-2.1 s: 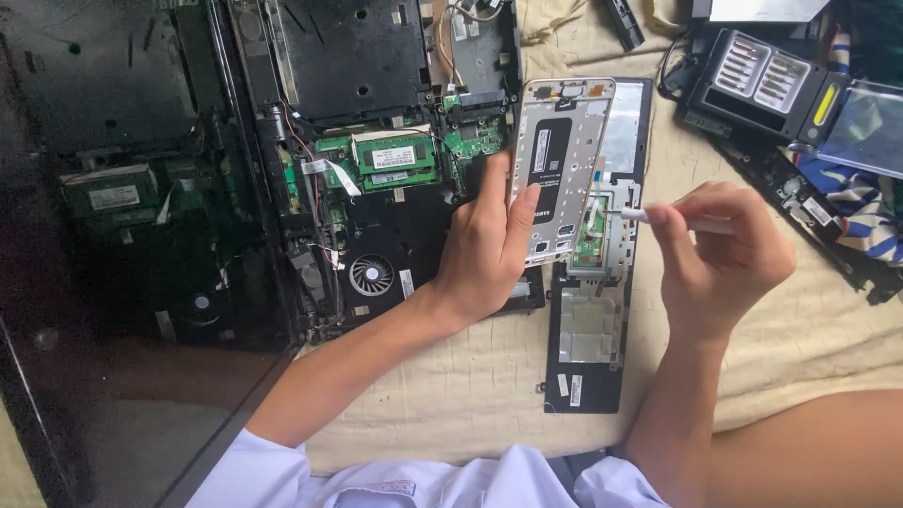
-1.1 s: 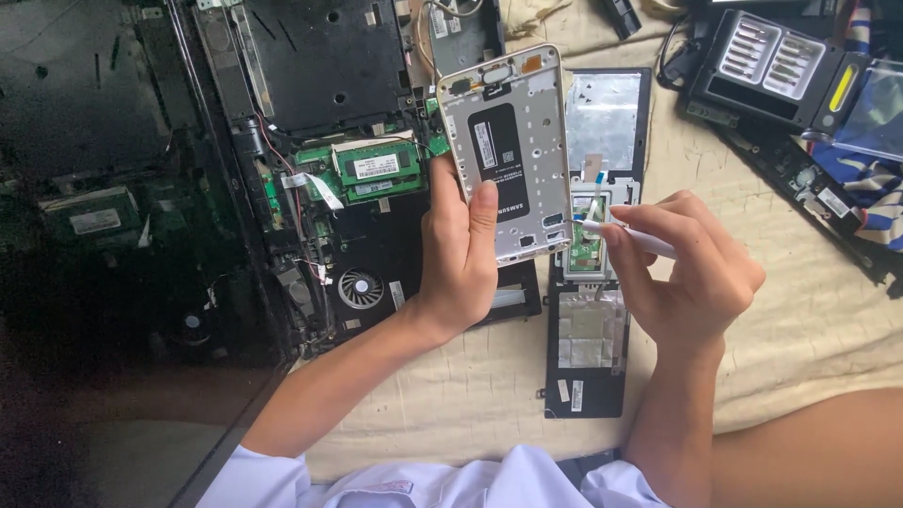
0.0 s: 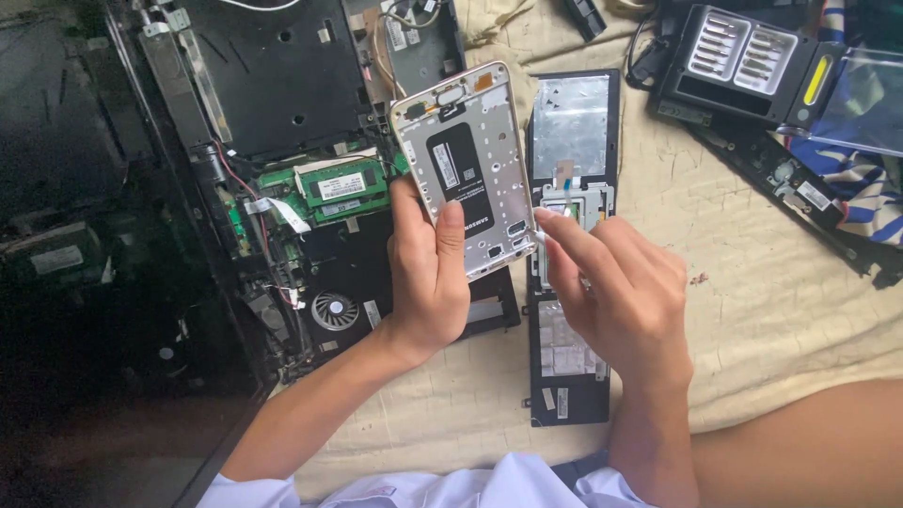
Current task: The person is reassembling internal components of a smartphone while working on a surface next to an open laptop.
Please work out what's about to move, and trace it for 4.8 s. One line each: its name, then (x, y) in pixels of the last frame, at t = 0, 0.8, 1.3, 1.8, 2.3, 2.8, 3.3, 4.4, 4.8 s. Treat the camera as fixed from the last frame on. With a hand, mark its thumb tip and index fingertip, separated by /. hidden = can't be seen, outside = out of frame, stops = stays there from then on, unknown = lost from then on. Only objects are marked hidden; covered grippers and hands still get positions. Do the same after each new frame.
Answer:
Samsung smartphone frame: (464, 169) (472, 179) (478, 181) (472, 176) (411, 161) (422, 165) (427, 165) (437, 179) (440, 173)
white precision screwdriver: (567, 260) (581, 245) (753, 187) (748, 182) (754, 187) (624, 239) (644, 255) stops
black screwdriver bit case: (745, 69) (745, 69) (745, 69) (735, 93) (737, 90) (733, 98) stops
left hand: (449, 205)/(448, 187) (459, 212)/(452, 194) (464, 213)/(458, 192) (457, 209)/(449, 167) (389, 201)/(356, 141) (398, 201)/(377, 145) (405, 204)/(383, 146) (416, 213)/(395, 152) (419, 211)/(394, 149)
right hand: (557, 232)/(545, 218) (561, 229)/(560, 201) (742, 144)/(765, 113) (728, 146)/(754, 141) (746, 146)/(760, 140) (586, 208)/(607, 223) (607, 215)/(625, 241) (607, 219)/(620, 238) (611, 219)/(626, 244)

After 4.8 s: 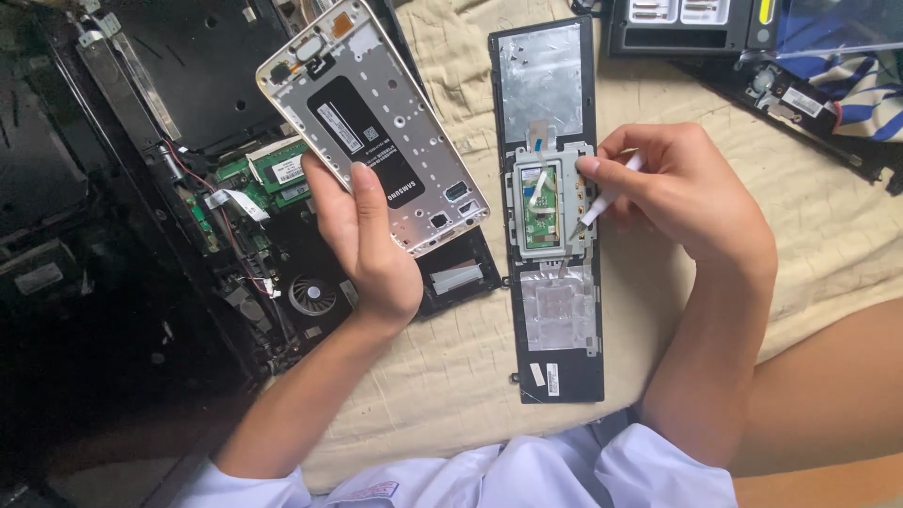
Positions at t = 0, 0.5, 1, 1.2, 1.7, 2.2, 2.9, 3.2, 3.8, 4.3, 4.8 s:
Samsung smartphone frame: (372, 128) (375, 123) (366, 115) (367, 117) (351, 120) (328, 123) (356, 124) (381, 129) (397, 112) (409, 119) (411, 121)
white precision screwdriver: (610, 193) (735, 124) (593, 94) (581, 83) (580, 87) (664, 112) (554, 166) (559, 164) (557, 152) (549, 151) (547, 148)
left hand: (354, 169)/(323, 111) (368, 160)/(342, 109) (413, 162)/(346, 121) (422, 163)/(349, 118) (403, 168)/(336, 126) (372, 169)/(320, 124) (380, 171)/(327, 111) (387, 163)/(357, 112) (440, 181)/(390, 126) (448, 185)/(392, 125) (447, 187)/(393, 132)
right hand: (576, 160)/(596, 185) (721, 83)/(743, 95) (553, 86)/(564, 76) (551, 72)/(559, 64) (546, 75)/(551, 69) (680, 90)/(651, 88) (520, 152)/(525, 148) (534, 148)/(540, 144) (524, 138)/(534, 132) (512, 141)/(524, 134) (507, 142)/(524, 128)

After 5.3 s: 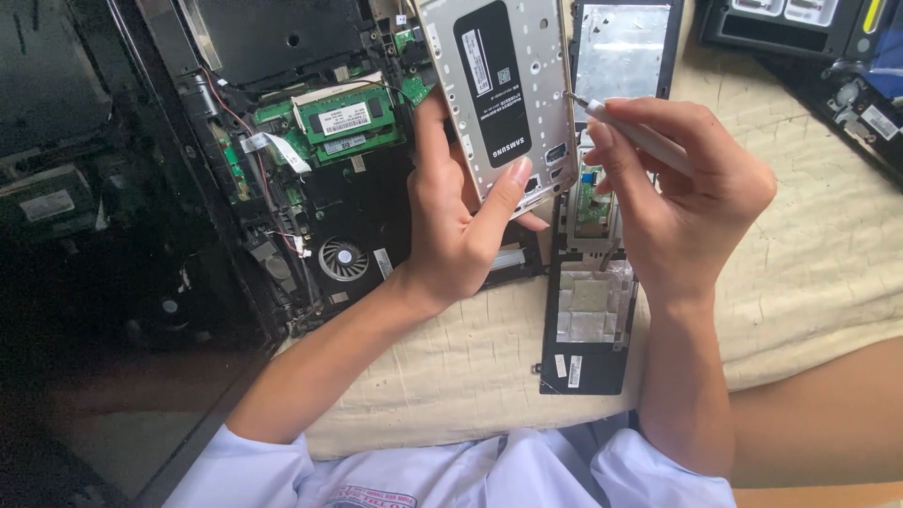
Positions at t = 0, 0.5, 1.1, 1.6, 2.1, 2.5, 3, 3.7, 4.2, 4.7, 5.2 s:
Samsung smartphone frame: (499, 82) (506, 87) (506, 88) (507, 88) (511, 91) (517, 91) (538, 96) (547, 93) (552, 87) (548, 88) (544, 88)
left hand: (526, 165)/(476, 92) (527, 166)/(483, 93) (526, 165)/(481, 88) (528, 167)/(479, 89) (527, 168)/(485, 90) (525, 170)/(490, 96) (525, 174)/(496, 97) (522, 174)/(503, 102) (526, 178)/(507, 98) (527, 176)/(512, 107) (527, 178)/(515, 111)
right hand: (595, 122)/(615, 111) (596, 123)/(613, 114) (596, 123)/(611, 115) (596, 123)/(611, 115) (599, 122)/(613, 118) (603, 122)/(614, 124) (607, 124)/(620, 124) (662, 131)/(669, 121) (666, 139)/(670, 131) (659, 131)/(680, 110) (647, 138)/(636, 138)

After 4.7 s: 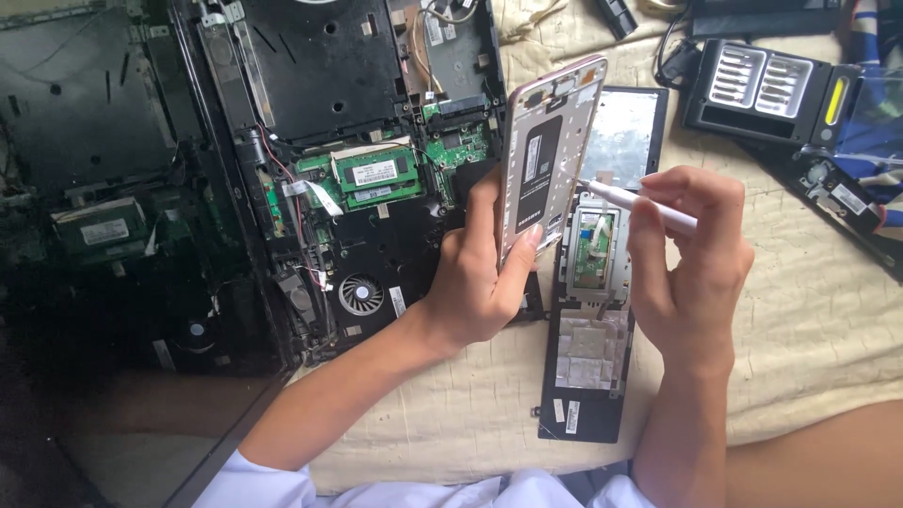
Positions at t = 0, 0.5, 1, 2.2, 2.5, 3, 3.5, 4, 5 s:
Samsung smartphone frame: (552, 161) (548, 161) (560, 167) (560, 170) (560, 167) (556, 167) (558, 165) (569, 180) (567, 181)
white precision screwdriver: (639, 205) (634, 206) (642, 213) (639, 214) (639, 209) (639, 212) (632, 208) (650, 217) (651, 228)
left hand: (532, 232)/(521, 174) (531, 234)/(523, 178) (533, 238)/(526, 177) (533, 238)/(529, 173) (534, 238)/(526, 171) (534, 237)/(522, 169) (534, 238)/(527, 175) (542, 250)/(543, 191) (546, 254)/(542, 195)
right hand: (645, 201)/(662, 186) (635, 206)/(626, 206) (643, 210)/(645, 203) (660, 199)/(653, 190) (645, 208)/(663, 197) (642, 201)/(665, 192) (621, 211)/(643, 190) (628, 206)/(635, 202) (612, 211)/(610, 216)

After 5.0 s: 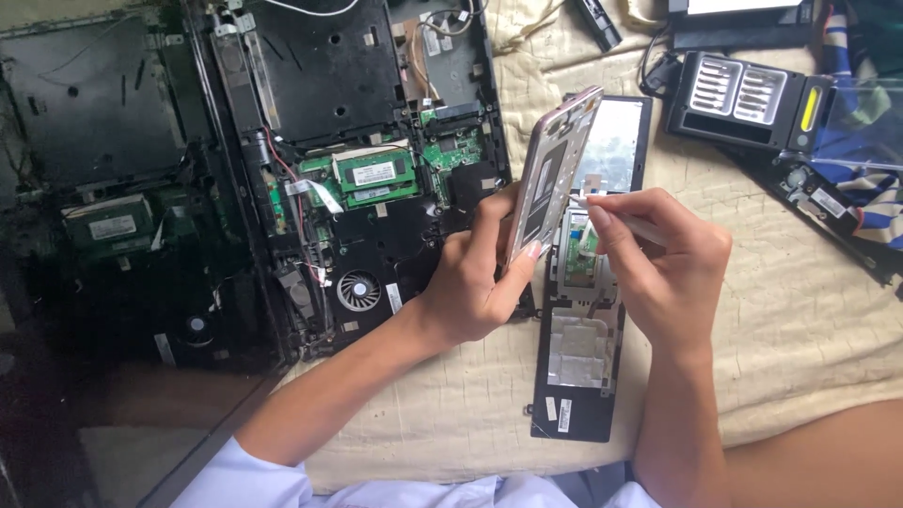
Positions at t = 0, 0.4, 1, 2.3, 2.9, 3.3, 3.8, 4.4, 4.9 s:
Samsung smartphone frame: (553, 178) (529, 155) (515, 153) (510, 179) (491, 189) stops
white precision screwdriver: (632, 223) (684, 176) (636, 145) (646, 144) (618, 199) (601, 210) stops
left hand: (533, 248)/(529, 191) (524, 224)/(503, 174) (521, 213)/(497, 162) (525, 211)/(492, 175) (513, 196)/(477, 161) (512, 196)/(475, 156) (514, 197)/(474, 158) (515, 198)/(475, 156) (517, 199)/(478, 162)
right hand: (595, 207)/(594, 211) (681, 167)/(676, 165) (617, 128)/(624, 126) (657, 128)/(645, 138) (636, 191)/(612, 184) (604, 196)/(590, 192) (597, 196)/(589, 196) (594, 197)/(589, 197) (590, 199)/(587, 201)

